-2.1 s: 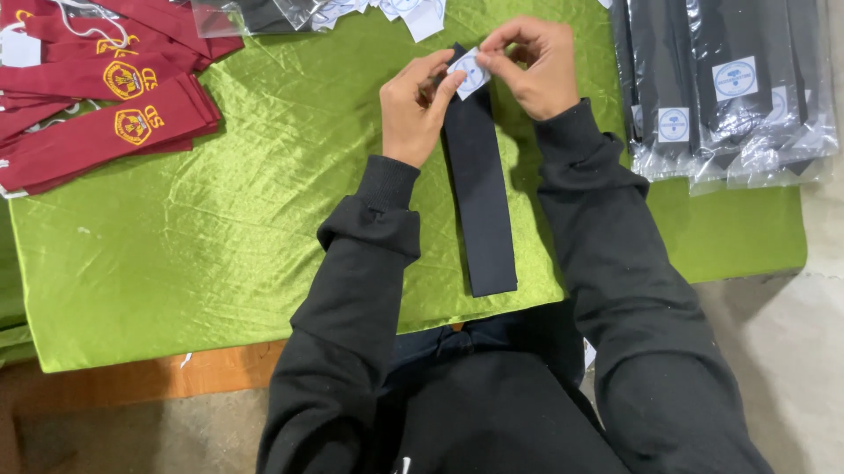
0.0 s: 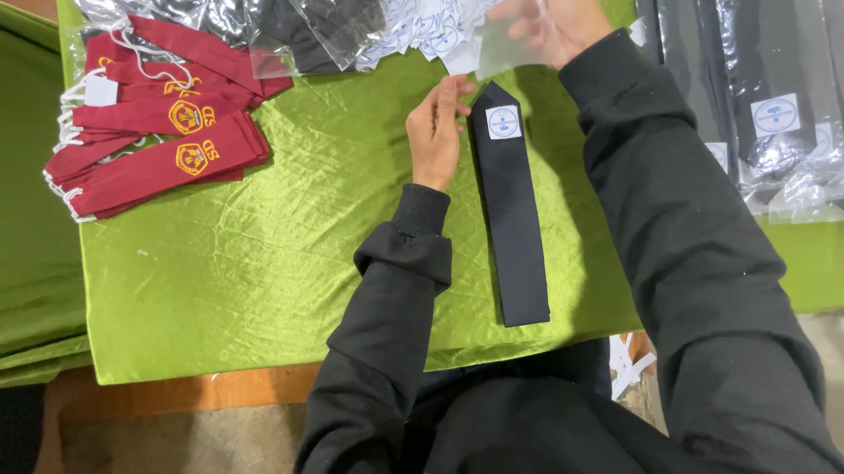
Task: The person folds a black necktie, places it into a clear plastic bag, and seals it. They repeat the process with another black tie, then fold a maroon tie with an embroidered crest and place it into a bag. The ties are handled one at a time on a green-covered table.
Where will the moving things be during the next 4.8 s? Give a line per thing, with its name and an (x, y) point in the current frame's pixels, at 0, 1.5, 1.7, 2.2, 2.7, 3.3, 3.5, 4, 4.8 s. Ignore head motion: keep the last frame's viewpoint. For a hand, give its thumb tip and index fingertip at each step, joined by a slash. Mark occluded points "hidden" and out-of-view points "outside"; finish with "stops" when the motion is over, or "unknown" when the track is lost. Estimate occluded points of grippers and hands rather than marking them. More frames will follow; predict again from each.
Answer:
black necktie: (512, 204) (513, 220) (511, 223) (513, 210) (512, 211) (512, 207) (509, 212) (509, 206) (505, 197)
white label with blue logo: (504, 122) (511, 140) (508, 143) (514, 126) (512, 125) (512, 133) (507, 140) (512, 133) (519, 126)
clear plastic bag: (514, 33) (478, 49) (485, 50) (506, 56) (501, 56) (496, 61) (493, 60) (503, 67) (508, 67)
left hand: (452, 85)/(470, 81) (449, 78)/(433, 65) (455, 81)/(440, 67) (481, 108)/(479, 98) (477, 116)/(475, 99) (471, 117)/(474, 98) (474, 116)/(474, 96) (466, 130)/(478, 104) (477, 129)/(485, 105)
right hand: outside (500, 144)/(534, 134) (497, 151)/(526, 98) (502, 132)/(545, 73) (501, 130)/(539, 78) (496, 138)/(544, 72) (494, 144)/(538, 74) (495, 138)/(543, 70) (503, 130)/(555, 67)

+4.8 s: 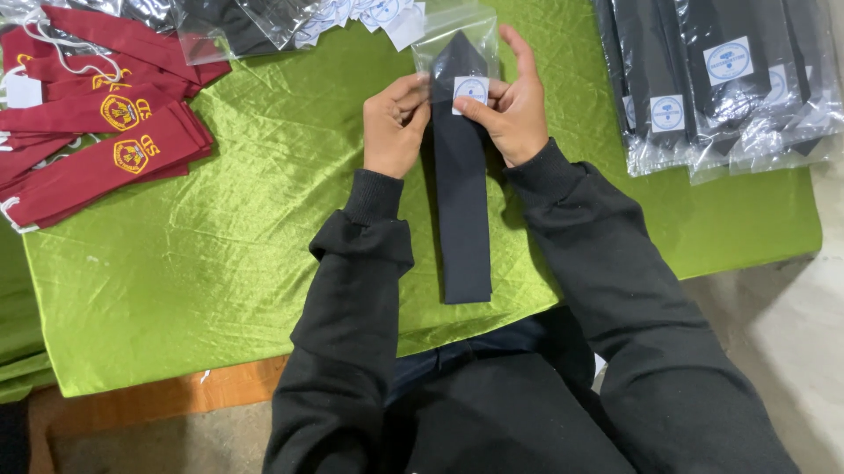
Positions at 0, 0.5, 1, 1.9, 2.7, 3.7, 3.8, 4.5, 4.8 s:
black necktie: (463, 171) (460, 179) (450, 173) (452, 152) (449, 150) (439, 101) (438, 99) (434, 67) (432, 45)
white label with blue logo: (471, 95) (459, 102) (441, 99) (444, 75) (432, 72) (432, 23) (431, 20) outside outside
clear plastic bag: (454, 33) (449, 39) (437, 40) (441, 39) (431, 49) (433, 38) (433, 38) (429, 36) (430, 31)
left hand: (430, 102)/(434, 75) (439, 93)/(439, 101) (435, 90)/(435, 90) (441, 91)/(422, 114) (447, 104)/(429, 73) (446, 101)/(424, 70) (447, 101)/(426, 69) (445, 102)/(413, 70) (445, 102)/(413, 68)
right hand: (454, 101)/(503, 29) (443, 109)/(491, 29) (449, 119)/(481, 33) (448, 122)/(463, 59) (441, 139)/(473, 44) (441, 153)/(460, 52) (441, 150)/(458, 56) (445, 167)/(457, 62) (448, 151)/(467, 51)

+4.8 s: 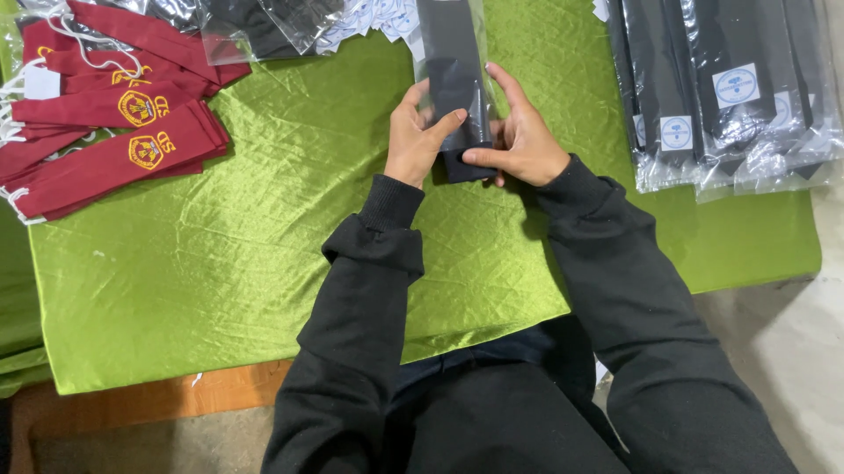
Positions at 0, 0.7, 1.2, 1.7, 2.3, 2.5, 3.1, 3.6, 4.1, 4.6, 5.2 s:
black necktie: (454, 55) (449, 39) (438, 86) (402, 91) (429, 106) (435, 104) (432, 104) (432, 104) (432, 104) (436, 106) (440, 112)
white label with blue logo: (454, 8) (462, 13) (468, 17) (470, 68) (492, 95) (499, 92) (496, 92) (493, 93) (494, 95) (495, 97) hidden
clear plastic bag: (452, 42) (450, 37) (440, 82) (406, 88) (432, 103) (438, 101) (438, 101) (438, 101) (438, 101) (441, 102) (445, 109)
left hand: (463, 111)/(431, 77) (466, 109)/(441, 74) (412, 160)/(399, 110) (308, 98)/(264, 62) (299, 108)/(280, 81) (305, 97)/(289, 74) (391, 112)/(374, 73) (391, 112)/(375, 73) (394, 114)/(377, 77) (333, 96)/(307, 66) (310, 92)/(300, 69)
right hand: (465, 159)/(487, 63) (456, 146)/(485, 65) (532, 99)/(502, 90) (515, 79)/(519, 82) (531, 71)/(536, 83) (525, 70)/(531, 77) (434, 116)/(435, 66) (511, 76)/(522, 30) (444, 115)/(448, 65) (497, 89)/(519, 44) (462, 129)/(451, 91)

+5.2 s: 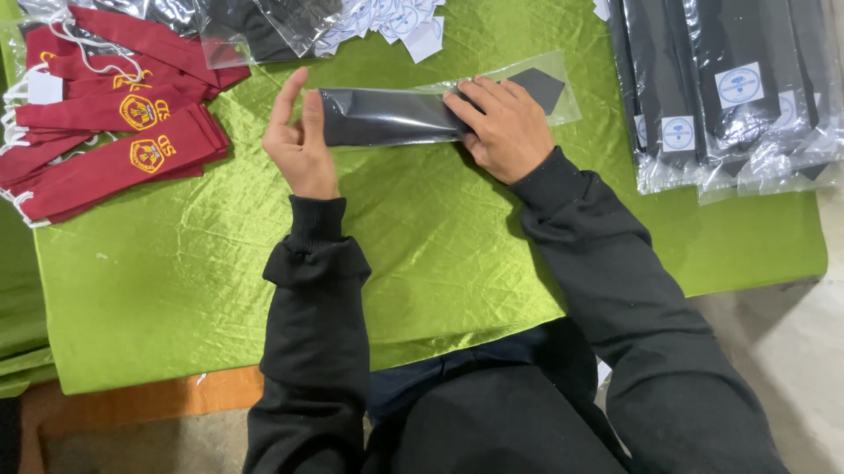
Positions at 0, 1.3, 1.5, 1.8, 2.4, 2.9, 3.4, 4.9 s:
black necktie: (438, 115) (468, 179) (495, 159) (475, 146) (412, 175) (510, 135) (769, 32) (769, 32)
white label with blue logo: hidden hidden hidden hidden (431, 258) (542, 212) (777, 99) (777, 99)
clear plastic bag: (443, 112) (465, 183) (491, 162) (472, 150) (420, 179) (518, 138) (775, 38) (775, 38)
left hand: (306, 97)/(297, 73) (460, 169)/(445, 90) (470, 177)/(450, 96) (451, 164)/(406, 75) (383, 110)/(378, 81) (366, 101)/(376, 76) (393, 113)/(405, 90) (407, 128)/(401, 119)
right hand: (460, 131)/(449, 93) (480, 96)/(474, 69) (544, 69)/(501, 75) (472, 137)/(435, 119) (444, 177)/(434, 132) (564, 118)/(556, 107) (824, 9)/outside (440, 143)/(437, 99)

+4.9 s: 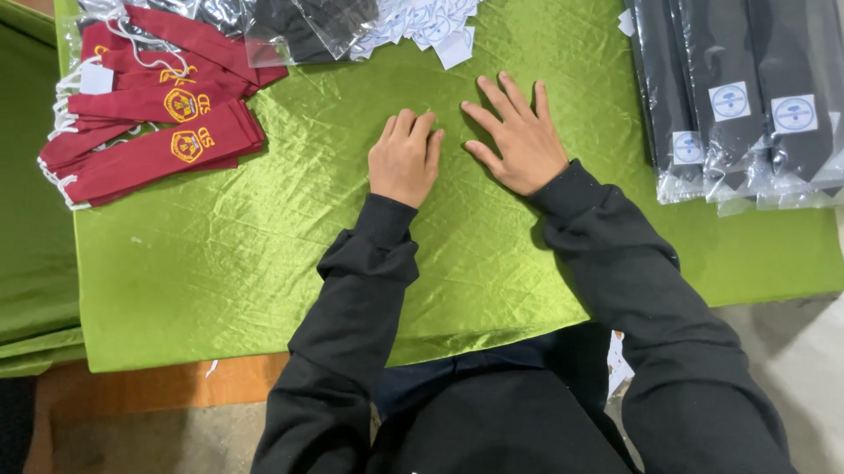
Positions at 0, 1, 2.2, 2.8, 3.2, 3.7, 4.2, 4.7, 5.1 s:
maroon tie with gold crest: (164, 155) (164, 155) (340, 123) (455, 142) (462, 120) (468, 111) (477, 104) (456, 99) (444, 104)
maroon tie with gold crest: hidden hidden hidden hidden (457, 137) (349, 134) (213, 131) stops
left hand: (436, 130)/(431, 120) (257, 85)/(238, 63) (402, 118)/(402, 120) (448, 133)/(428, 124) (375, 154)/(340, 151) (236, 123)/(221, 117) (197, 90)/(187, 81) (509, 101)/(479, 70) (438, 84)/(455, 56)
right hand: (467, 145)/(467, 103) (472, 143)/(470, 108) (497, 113)/(472, 113) (510, 106)/(508, 98) (538, 81)/(537, 68) (550, 74)/(543, 72) (555, 71)/(549, 71) (519, 105)/(517, 91) (513, 107)/(519, 67)

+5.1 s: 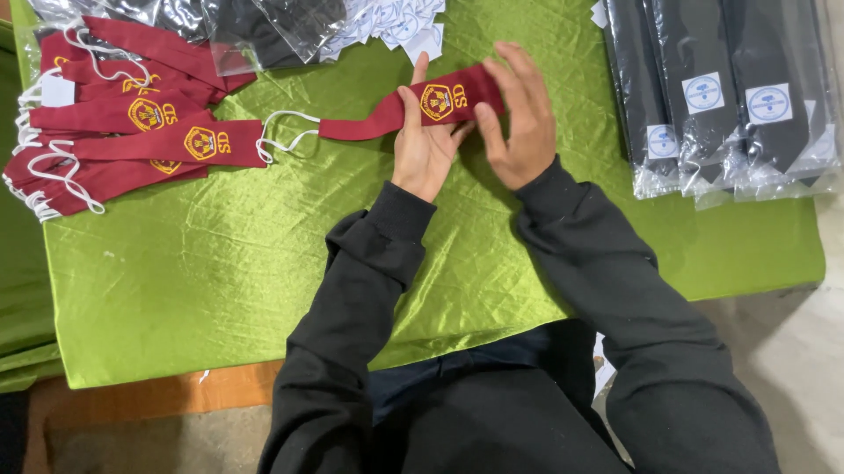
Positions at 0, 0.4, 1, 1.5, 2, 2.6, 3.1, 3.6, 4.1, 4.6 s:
maroon tie with gold crest: (406, 108) (402, 114) (395, 116) (382, 114) (393, 112) (418, 107) (444, 94) (442, 100) (446, 105) (468, 92)
left hand: (403, 87)/(421, 56) (396, 95)/(420, 62) (392, 95)/(423, 63) (375, 94)/(400, 59) (388, 92)/(415, 55) (388, 93)/(402, 66) (394, 95)/(417, 59) (394, 97)/(420, 61) (402, 95)/(426, 63) (389, 96)/(419, 63)
right hand: (477, 108)/(481, 67) (456, 126)/(480, 54) (422, 153)/(422, 91) (438, 132)/(462, 68) (428, 158)/(435, 88) (506, 80)/(508, 62) (415, 159)/(418, 91) (428, 144)/(449, 71) (494, 83)/(509, 55) (415, 164)/(421, 99)

